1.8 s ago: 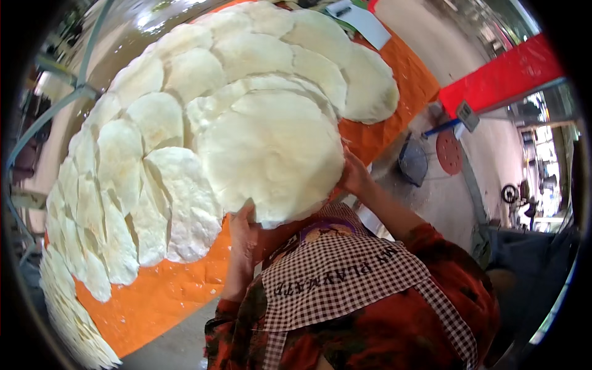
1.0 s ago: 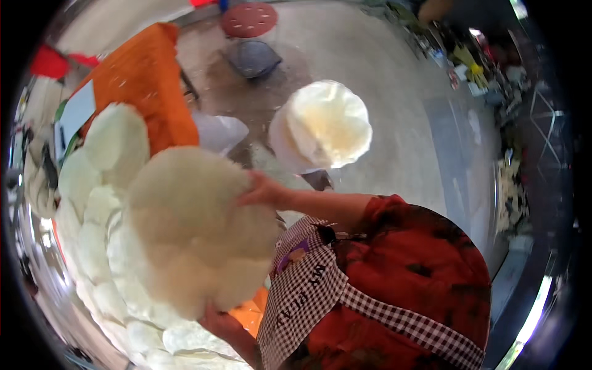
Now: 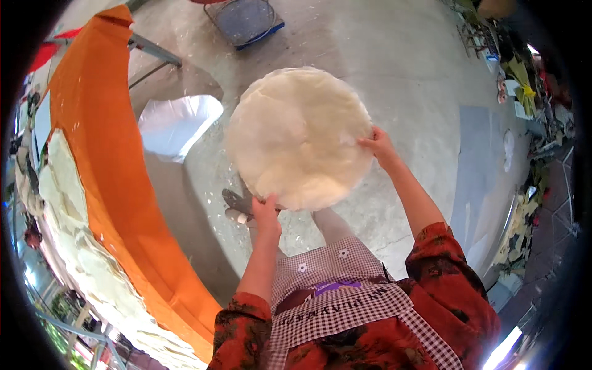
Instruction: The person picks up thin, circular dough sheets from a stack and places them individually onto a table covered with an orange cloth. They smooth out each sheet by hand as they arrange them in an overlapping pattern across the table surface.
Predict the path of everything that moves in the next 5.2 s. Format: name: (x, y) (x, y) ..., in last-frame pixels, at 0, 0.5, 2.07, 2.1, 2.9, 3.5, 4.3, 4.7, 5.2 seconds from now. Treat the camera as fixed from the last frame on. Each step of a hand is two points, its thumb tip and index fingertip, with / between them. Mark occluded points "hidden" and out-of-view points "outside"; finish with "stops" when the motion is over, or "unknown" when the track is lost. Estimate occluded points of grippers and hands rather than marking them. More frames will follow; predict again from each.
stack of round dough sheets: (102, 277) (102, 277) (102, 277) (102, 277) (102, 277) (102, 277) (116, 278) (109, 283) (113, 284)
left hand: (273, 193)/(264, 188) (285, 195)/(276, 190) (294, 198)/(295, 193) (292, 198)/(294, 192) (276, 189)/(242, 178) (318, 223)/(311, 204) (151, 325)/(149, 319) (135, 318)/(137, 311) (144, 324)/(135, 310)
right hand: (359, 140)/(359, 131) (367, 144)/(370, 131) (307, 201)/(296, 186) (306, 202)/(295, 187) (352, 140)/(365, 114) (331, 130)/(334, 106) (142, 293)/(132, 295) (127, 297)/(128, 295) (137, 307)/(127, 297)

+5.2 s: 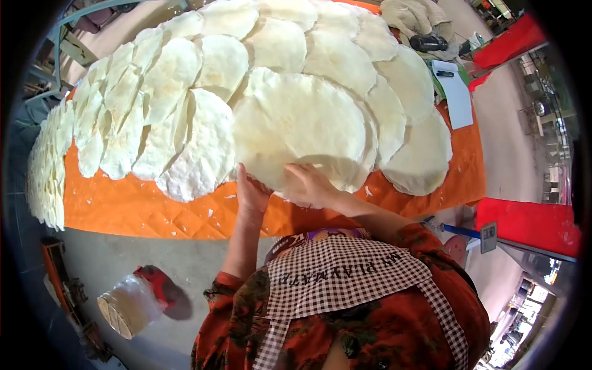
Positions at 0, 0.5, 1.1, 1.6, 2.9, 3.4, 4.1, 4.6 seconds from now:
stack of round dough sheets: (299, 131) (305, 130) (306, 131) (307, 129) (301, 130) (310, 127) (304, 128) (307, 133)
left hand: (242, 163)/(262, 154) (243, 150)/(263, 149) (267, 165)/(268, 157) (274, 171)/(272, 170) (267, 173)/(272, 174) (259, 173)/(254, 167) (259, 164)/(265, 164) (285, 168)/(275, 156)
right hand: (287, 192)/(290, 164) (284, 189)/(291, 160) (279, 190)/(290, 161) (341, 101)/(344, 102) (287, 187)/(287, 165) (327, 145)/(318, 142) (299, 180)/(299, 167) (363, 52)/(365, 48)

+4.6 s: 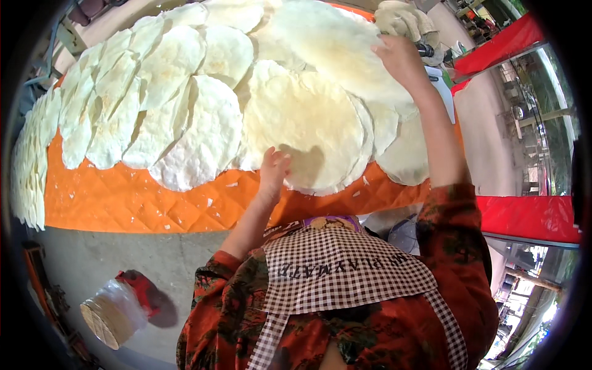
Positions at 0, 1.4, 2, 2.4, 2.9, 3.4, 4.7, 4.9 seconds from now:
stack of round dough sheets: (303, 128) (306, 121) (304, 132) (315, 125) (311, 115) (306, 121) (313, 125) (321, 109)
left hand: (287, 157)/(275, 148) (274, 157)/(268, 156) (271, 161)/(269, 159) (272, 160)/(268, 155) (273, 161)/(274, 159) (279, 153)/(282, 152) (283, 164)/(288, 164) (254, 153)/(282, 151)
right hand: (372, 51)/(373, 47) (288, 175)/(295, 148) (325, 130)/(318, 126) (369, 60)/(363, 51) (321, 135)/(317, 133) (302, 158)/(304, 152) (363, 102)/(359, 102) (350, 140)/(339, 125)

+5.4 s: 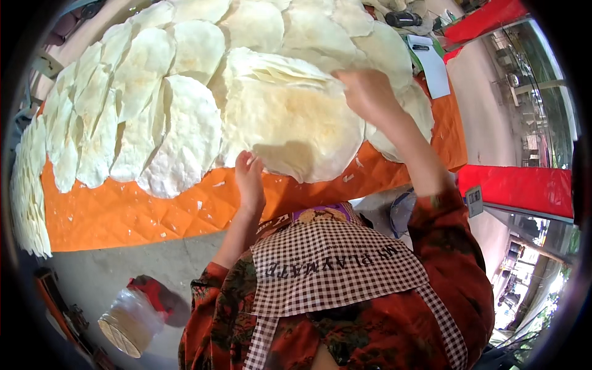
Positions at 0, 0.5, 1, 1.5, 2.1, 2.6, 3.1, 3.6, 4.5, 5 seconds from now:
stack of round dough sheets: (296, 116) (300, 114) (306, 118) (303, 123) (299, 126) (308, 131) (294, 122) (301, 118) (309, 125) (299, 141)
left hand: (256, 159)/(247, 150) (270, 161)/(273, 156) (254, 144)/(276, 140) (265, 154)/(272, 149) (263, 169)/(262, 151) (253, 139)/(260, 137) (244, 139)/(243, 127) (257, 142)/(259, 136) (244, 144)/(253, 139) (243, 159)/(239, 150)
right hand: (347, 87)/(339, 87) (327, 152)/(325, 150) (322, 171)/(316, 156) (338, 177)/(350, 160) (349, 140)/(346, 129) (355, 151)/(353, 138) (345, 136)/(345, 125) (335, 181)/(343, 146) (361, 95)/(353, 82) (343, 123)/(348, 121)

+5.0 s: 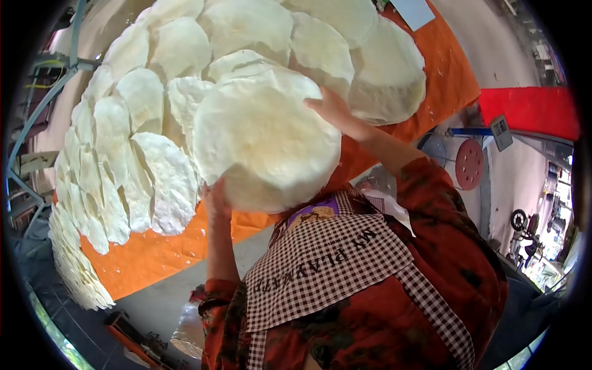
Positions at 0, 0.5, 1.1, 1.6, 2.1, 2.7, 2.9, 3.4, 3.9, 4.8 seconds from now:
stack of round dough sheets: (267, 141) (268, 138) (271, 160) (279, 153) (281, 178) (372, 251) (394, 257) (388, 246) (396, 249) (396, 249)
left hand: (222, 180)/(217, 172) (230, 182)/(229, 168) (208, 175)/(219, 172) (221, 138)/(228, 133) (202, 148)/(216, 142) (344, 216)/(347, 200) (363, 233)/(367, 223) (358, 231)/(360, 223) (384, 246)/(401, 240) (299, 222)/(299, 214)
right hand: (307, 102)/(315, 95) (358, 137)/(340, 144) (329, 176)/(330, 165) (339, 158)/(333, 154) (333, 210)/(343, 177) (382, 279)/(388, 267) (401, 281)/(406, 272) (394, 267)/(399, 262) (376, 269)/(393, 271) (362, 203)/(361, 199)

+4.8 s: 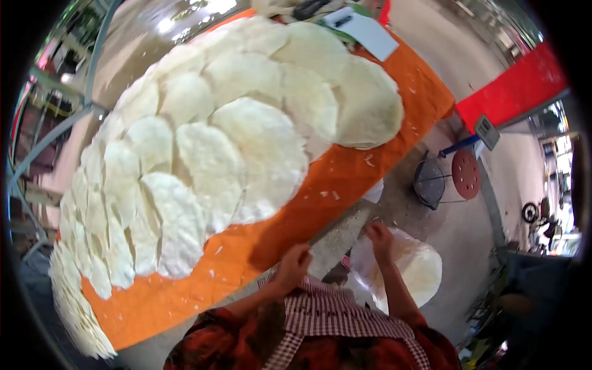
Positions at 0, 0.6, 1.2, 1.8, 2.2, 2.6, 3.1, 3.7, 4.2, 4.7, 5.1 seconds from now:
bunch of round dough sheets: (213, 174) (215, 167) (236, 161) (226, 98) (239, 96) (260, 75) (283, 106) (344, 106) (368, 68) (314, 46) (243, 145)
left hand: (309, 256)/(308, 248) (235, 232)/(226, 230) (248, 234)/(242, 235) (250, 184)/(248, 183) (247, 174)/(245, 173) (253, 181)/(251, 183) (257, 176)/(257, 174) (327, 151)/(326, 150) (337, 151)/(339, 150) (269, 179)/(294, 174) (204, 214)/(223, 185)
right hand: (369, 229)/(368, 227) (229, 154)/(237, 152) (271, 127)/(278, 112) (244, 58)/(235, 50) (268, 64)/(266, 60) (287, 57)/(282, 57) (320, 100)/(320, 97) (385, 88)/(387, 84) (410, 57)/(393, 52) outside (303, 152)/(292, 144)

